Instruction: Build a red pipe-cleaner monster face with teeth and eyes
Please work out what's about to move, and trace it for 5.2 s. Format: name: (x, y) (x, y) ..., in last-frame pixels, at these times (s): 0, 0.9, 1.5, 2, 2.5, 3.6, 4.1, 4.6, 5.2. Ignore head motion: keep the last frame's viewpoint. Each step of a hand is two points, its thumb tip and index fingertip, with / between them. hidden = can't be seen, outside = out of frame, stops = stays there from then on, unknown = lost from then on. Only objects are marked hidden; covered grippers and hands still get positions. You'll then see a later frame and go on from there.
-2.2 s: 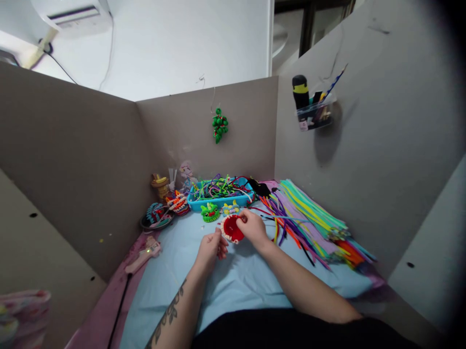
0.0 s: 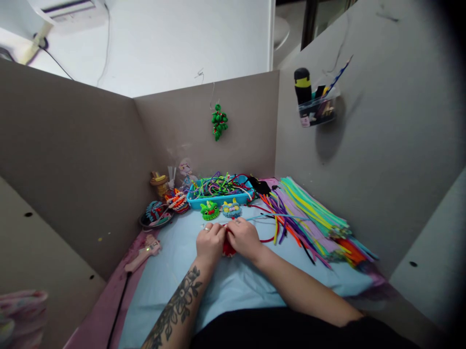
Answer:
red pipe-cleaner monster head: (228, 243) (224, 230) (213, 225) (217, 228) (221, 221) (222, 224) (216, 221) (222, 222) (220, 222)
left hand: (224, 231)/(226, 233) (211, 226)/(216, 221) (203, 229)/(206, 220) (198, 226)/(210, 218) (214, 230)/(214, 215) (217, 230)/(211, 218) (210, 228)/(209, 222) stops
right hand: (230, 230)/(229, 233) (229, 224)/(232, 221) (226, 232)/(226, 220) (228, 231)/(228, 218) (234, 226)/(230, 217) (230, 235)/(229, 217) (232, 230)/(229, 212) (232, 230)/(231, 213) (227, 232)/(227, 213)

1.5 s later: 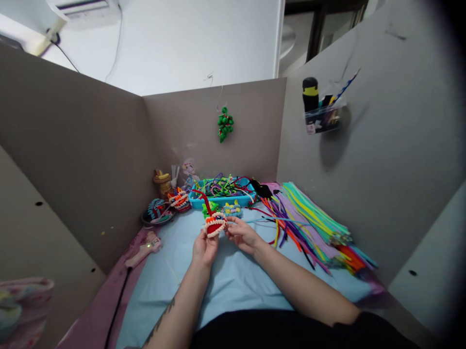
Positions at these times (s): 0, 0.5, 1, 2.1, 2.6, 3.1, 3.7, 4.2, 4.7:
red pipe-cleaner monster head: (215, 225) (219, 228) (223, 221) (224, 224) (218, 221) (224, 222) (222, 223) (214, 232) (198, 229)
left hand: (204, 228)/(208, 220) (200, 225)/(212, 218) (216, 229)/(216, 215) (219, 230)/(213, 218) (212, 227)/(211, 222) (217, 228)/(212, 220) (215, 226)/(211, 220) (207, 230)/(209, 228) (188, 237)/(190, 227)
right hand: (228, 232)/(228, 221) (230, 231)/(230, 218) (235, 226)/(232, 218) (232, 235)/(231, 218) (234, 230)/(231, 213) (234, 231)/(233, 214) (229, 232)/(229, 213) (225, 242)/(219, 223) (206, 228)/(200, 223)

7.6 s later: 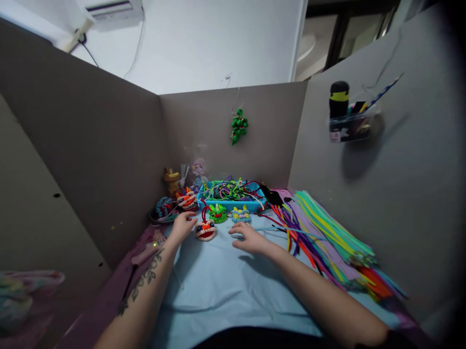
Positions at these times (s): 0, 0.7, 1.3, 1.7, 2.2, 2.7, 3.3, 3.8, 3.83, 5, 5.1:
red pipe-cleaner monster head: (206, 232) (206, 230) (209, 234) (211, 235) (211, 236) (211, 237) (215, 239) stops
left hand: (198, 219)/(196, 213) (205, 216)/(202, 217) (206, 224)/(207, 222) (209, 225)/(209, 227) stops
right hand: (234, 244)/(227, 233) (209, 218)/(208, 220) (209, 221)/(209, 222) (211, 219)/(211, 219) (214, 227)/(209, 227) (214, 228)/(209, 229) (216, 215)/(217, 217) (216, 227)/(211, 228) (216, 228)/(211, 228) (219, 223)/(214, 223) (219, 224)/(214, 224)

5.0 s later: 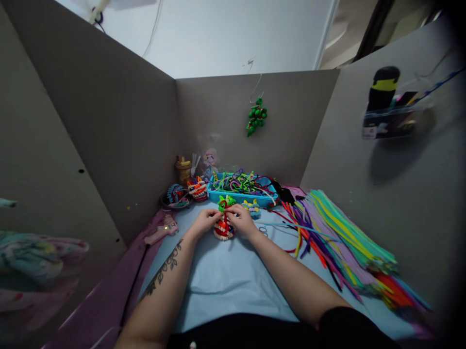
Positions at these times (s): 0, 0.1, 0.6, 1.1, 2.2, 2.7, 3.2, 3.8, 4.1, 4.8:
red pipe-cleaner monster head: (224, 229) (224, 229) (229, 230) (226, 231) (223, 228) (226, 217) (225, 226) (221, 233) stops
left hand: (222, 214)/(221, 219) (221, 214)/(220, 217) (230, 235)/(229, 235) (216, 221)/(219, 222) (219, 225)/(218, 220) (232, 233)/(231, 226) (223, 209)/(225, 213) (225, 207)/(220, 211) (228, 210)/(227, 212) (221, 220)/(221, 218)
right hand: (228, 213)/(224, 212) (228, 214)/(224, 213) (228, 219)/(227, 219) (227, 219)/(227, 220) (228, 215)/(226, 218) (231, 209)/(229, 211) (230, 216)/(225, 217) (228, 220)/(225, 224) (224, 221)/(224, 226) (225, 222)/(223, 220)

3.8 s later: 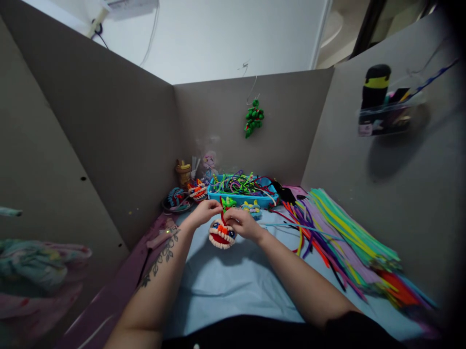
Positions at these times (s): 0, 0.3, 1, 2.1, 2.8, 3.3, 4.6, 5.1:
left hand: (225, 209)/(221, 213) (228, 212)/(228, 214) (222, 222)/(221, 221) (222, 224)/(224, 226) (221, 230)/(224, 228) (221, 231)/(227, 231) (212, 223)/(215, 225) (224, 216)/(226, 219)

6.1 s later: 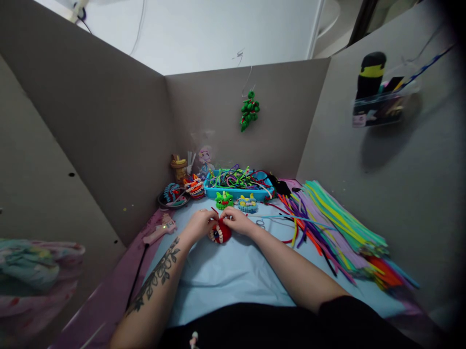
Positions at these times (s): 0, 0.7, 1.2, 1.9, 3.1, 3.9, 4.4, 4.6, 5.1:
left hand: (214, 222)/(219, 222) (221, 223)/(222, 220) (220, 221)/(221, 221) (222, 225)/(225, 224) (216, 224)/(217, 224) (220, 216)/(220, 216) (221, 214)/(221, 213) (223, 222)/(223, 220) (219, 219)/(220, 218)
right hand: (224, 220)/(220, 221) (225, 219)/(221, 219) (227, 223)/(225, 224) (229, 220)/(228, 216) (222, 223)/(221, 222) (223, 223)/(219, 223) (222, 222)/(220, 222) (221, 222)/(221, 221) (225, 220)/(221, 218)

